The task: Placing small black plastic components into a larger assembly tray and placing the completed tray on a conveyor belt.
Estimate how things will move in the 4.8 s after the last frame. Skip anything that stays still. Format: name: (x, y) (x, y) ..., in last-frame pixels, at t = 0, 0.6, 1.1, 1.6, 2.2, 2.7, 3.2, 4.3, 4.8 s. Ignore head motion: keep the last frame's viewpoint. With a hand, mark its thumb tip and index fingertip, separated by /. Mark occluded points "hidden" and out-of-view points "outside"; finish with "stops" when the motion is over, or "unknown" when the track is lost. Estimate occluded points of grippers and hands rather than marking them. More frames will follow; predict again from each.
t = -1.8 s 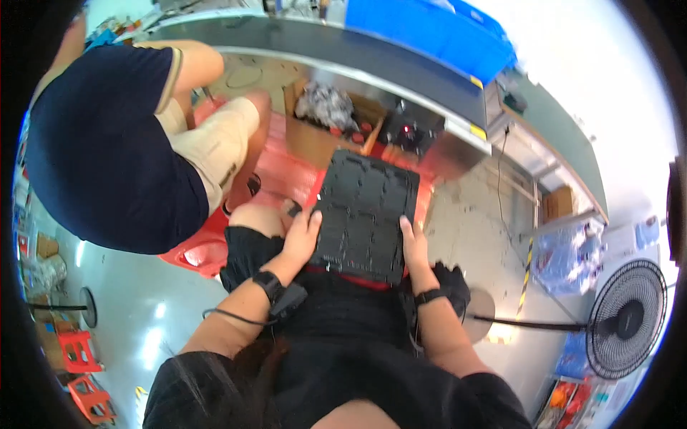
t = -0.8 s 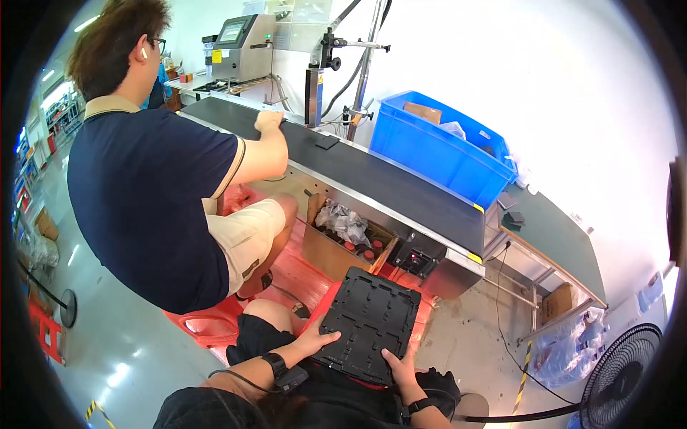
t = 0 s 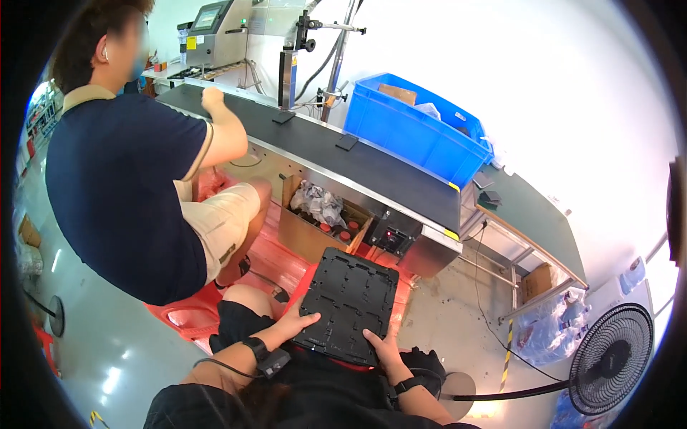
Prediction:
flat black battery: (347, 142) (347, 142) (415, 176) (366, 241) (354, 288) stops
flat black battery: (283, 117) (283, 117) (363, 133) (365, 160) (339, 271) (332, 278) stops
flat black battery: hidden hidden (288, 117) (288, 117) (288, 117) (288, 117) (391, 160) (381, 294) (377, 291)
flat black battery: hidden hidden hidden hidden (281, 123) (281, 123) (281, 123) (366, 218) (319, 323)
left hand: (320, 315)/(310, 294) (299, 257)/(292, 243) (352, 139)/(333, 139) (353, 150)/(343, 145) (328, 279)/(318, 279) (327, 293)/(327, 269) (337, 181)/(331, 164) (348, 217)/(338, 224) (309, 335)/(295, 337)
right hand: (365, 332)/(379, 317) (444, 309)/(455, 297) (411, 169)/(426, 174) (364, 248)/(377, 264) (350, 292)/(362, 305) (383, 213)/(391, 227) (381, 158)/(397, 169) (378, 302)/(387, 318) (376, 300)/(385, 314)

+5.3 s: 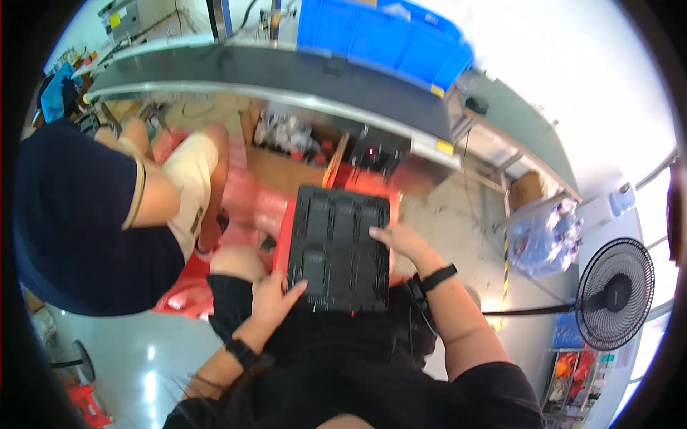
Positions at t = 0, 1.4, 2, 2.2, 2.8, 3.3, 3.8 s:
black plastic tray: hidden hidden (236, 83) (236, 83) (236, 83) (330, 127) (353, 268)
flat black battery: (334, 64) (342, 279) (337, 275) (337, 275) (337, 275) (337, 275) hidden
flat black battery: hidden hidden (332, 73) (360, 73) (390, 119) (360, 279) hidden
left hand: (304, 283)/(283, 291) (311, 261)/(291, 228) (336, 297)/(332, 266) (330, 290)/(320, 258) (264, 129)/(273, 138) (276, 141)/(279, 138) (279, 271)/(275, 259)
right hand: (371, 230)/(383, 239) (346, 280)/(358, 287) (361, 116)/(368, 133) (360, 67)/(373, 81) (403, 126)/(412, 144) (360, 281)/(375, 295) (387, 265)/(380, 280)

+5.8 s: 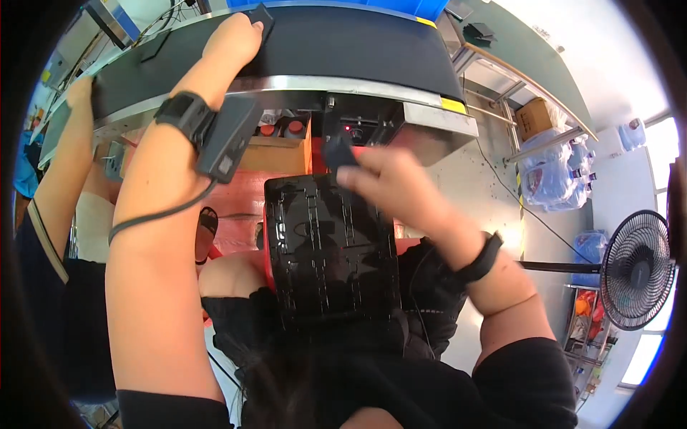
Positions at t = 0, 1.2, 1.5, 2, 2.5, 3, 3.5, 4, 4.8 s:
flat black battery: (338, 153) (335, 222) stops
flat black battery: (260, 21) (305, 217) (300, 225) stops
flat black battery: (155, 46) (155, 46) (309, 13) (354, 30) (363, 216) (371, 222) stops
flat black battery: hidden (97, 82) (97, 82) (198, 35) (251, 25) (284, 242) (311, 291) stops
flat black battery: hidden hidden hidden (118, 67) (118, 67) (118, 67) (118, 67) (118, 67) (392, 28)
flat black battery: hidden hidden hidden hidden hidden (83, 110) (83, 110) (83, 110) (245, 41)
left hand: (265, 25)/(240, 31) (313, 247)/(304, 222) (317, 250)/(312, 221) (217, 17)/(198, 23) (246, 22)/(227, 28) (261, 234)/(261, 248) (302, 286)/(289, 294) (309, 289)/(275, 261) (262, 9)/(236, 21)
right hand: (342, 173)/(364, 178) (327, 226)/(330, 210) (310, 19)/(335, 27) (381, 32)/(400, 62) (370, 220)/(385, 229) (354, 246)/(363, 214) (354, 240)/(361, 211) (358, 232)/(366, 201) (383, 26)/(398, 35)

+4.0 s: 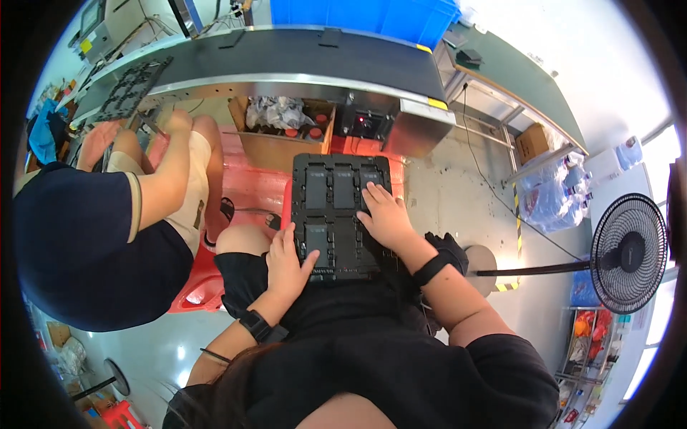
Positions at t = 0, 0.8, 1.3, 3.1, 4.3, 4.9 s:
black plastic tray: (134, 88) (134, 88) (134, 88) (356, 88) (346, 213) (340, 218)
flat black battery: (330, 38) (397, 51) (368, 233) hidden hidden hidden
flat black battery: (231, 39) (293, 44) (327, 51) hidden hidden hidden
left hand: (315, 254)/(289, 224) (302, 30)/(281, 36) (329, 43)/(311, 55) (338, 117)/(342, 117) (314, 207)/(305, 197) (295, 208)/(283, 192)
right hand: (361, 208)/(369, 183) (388, 51)/(400, 59) (373, 241)/(381, 251) (387, 264)/(385, 244) (385, 218)/(408, 190) (392, 159)/(390, 134)

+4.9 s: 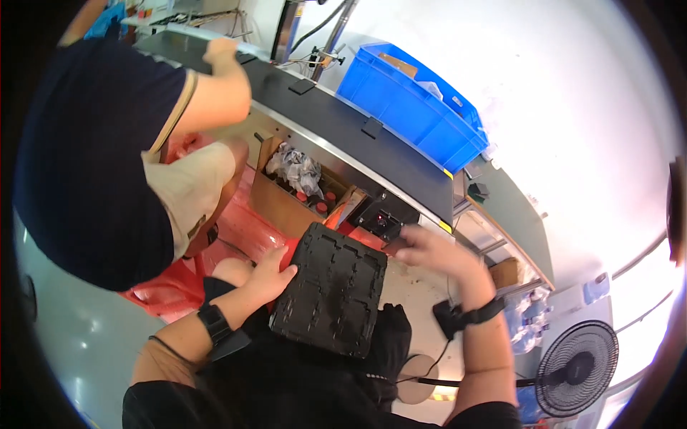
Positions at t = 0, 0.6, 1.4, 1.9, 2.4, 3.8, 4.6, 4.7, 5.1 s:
flat black battery: (371, 128) (406, 151) (337, 267) (344, 265) stops
flat black battery: (302, 86) (302, 86) (383, 157) (321, 253) stops
flat black battery: (245, 58) (245, 58) (245, 58) (245, 58) (245, 58) (355, 279) (368, 273) stops
flat black battery: hidden hidden hidden (321, 98) (321, 98) (388, 141) (370, 240) (330, 284) (302, 307)
left hand: (292, 265)/(286, 246) (343, 99)/(345, 86) (375, 156)/(375, 127) (306, 271)/(331, 238) unknown
right hand: (397, 257)/(400, 235) (410, 166)/(413, 144) (337, 265)/(339, 250) (389, 216)/(390, 206) (395, 134)/(403, 123) (342, 307)/(350, 282) (360, 294)/(368, 271) (378, 274)/(384, 252) (407, 144)/(415, 147)

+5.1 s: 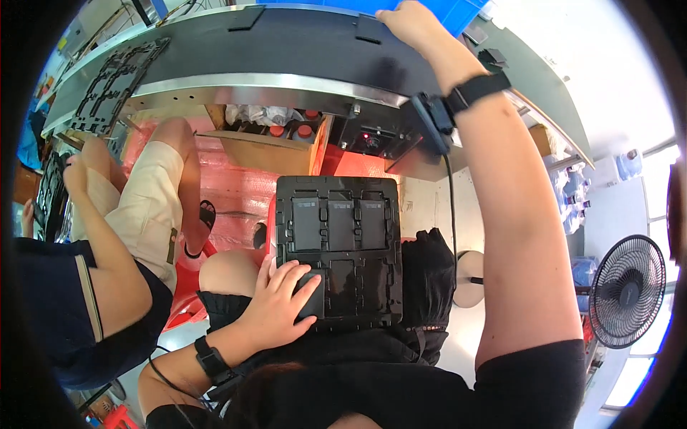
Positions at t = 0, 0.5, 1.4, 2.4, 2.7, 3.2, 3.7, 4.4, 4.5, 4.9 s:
black plastic tray: (118, 84) (118, 84) (118, 84) (351, 77) (344, 270) (338, 256) stops
flat black battery: (369, 29) (431, 47) (361, 286) (375, 277) hidden hidden hidden hidden hidden hidden
flat black battery: (246, 18) (246, 18) hidden (347, 294) hidden hidden hidden hidden hidden hidden
flat black battery: hidden hidden hidden (150, 58) (150, 58) (150, 58) (150, 58) (400, 30) (394, 28) (333, 218)
flat black battery: hidden hidden hidden (87, 85) (87, 85) (87, 85) (87, 85) (280, 15) (297, 14) hidden
left hand: (311, 321)/(315, 282) (336, 115)/(338, 85) (405, 100)/(401, 63) (353, 303)/(343, 266) (288, 253)/(287, 236) (290, 232)/(279, 222) (289, 239)/(284, 230) (295, 7)/(268, 5) (301, 16)/(274, 10) (295, 22)/(290, 24)
right hand: (371, 21)/(385, 21) (429, 46)/(439, 64) (372, 296)/(387, 289) (401, 150)/(393, 113) (334, 333)/(328, 308) (357, 275)/(354, 244) (385, 264)/(381, 241) (389, 34)/(408, 46) (395, 33)/(408, 51) (337, 219)/(355, 230)

